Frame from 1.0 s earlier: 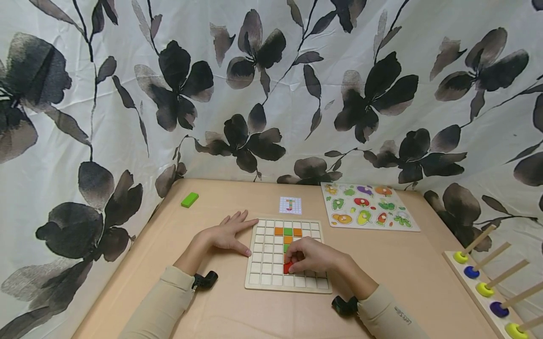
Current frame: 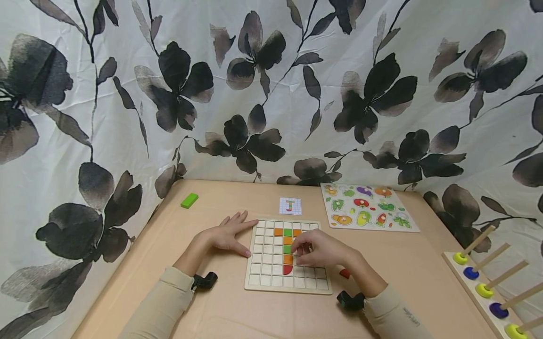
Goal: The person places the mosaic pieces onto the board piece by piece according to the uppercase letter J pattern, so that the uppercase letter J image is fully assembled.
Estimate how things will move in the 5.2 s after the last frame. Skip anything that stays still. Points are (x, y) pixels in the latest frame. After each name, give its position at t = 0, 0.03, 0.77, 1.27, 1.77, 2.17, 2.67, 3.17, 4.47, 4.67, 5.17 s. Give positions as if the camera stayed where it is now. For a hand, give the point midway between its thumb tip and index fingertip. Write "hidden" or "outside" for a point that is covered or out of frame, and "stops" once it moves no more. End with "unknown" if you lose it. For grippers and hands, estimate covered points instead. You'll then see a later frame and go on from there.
red quarter-circle mosaic piece: (344, 273) (344, 273) (344, 273) (344, 273) (344, 273) (345, 273) (343, 272) (341, 269) (338, 260) (336, 256) (328, 246)
right hand: (292, 261) (294, 259) (318, 239) (336, 258) (344, 274) (343, 276) (342, 277) (339, 273) (337, 266) (334, 261) (326, 249)

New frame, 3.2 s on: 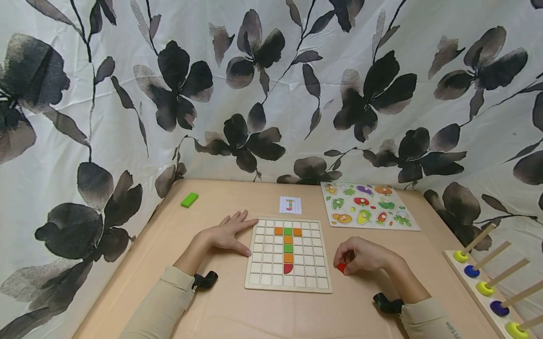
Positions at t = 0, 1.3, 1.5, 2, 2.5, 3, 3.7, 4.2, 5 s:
red quarter-circle mosaic piece: (341, 267) (338, 258) (337, 255) (328, 245) (313, 241) (296, 239) (282, 247) (281, 256) (278, 268)
right hand: (340, 272) (337, 265) (335, 260) (327, 248) (310, 242) (293, 240) (279, 248) (277, 257) (274, 268)

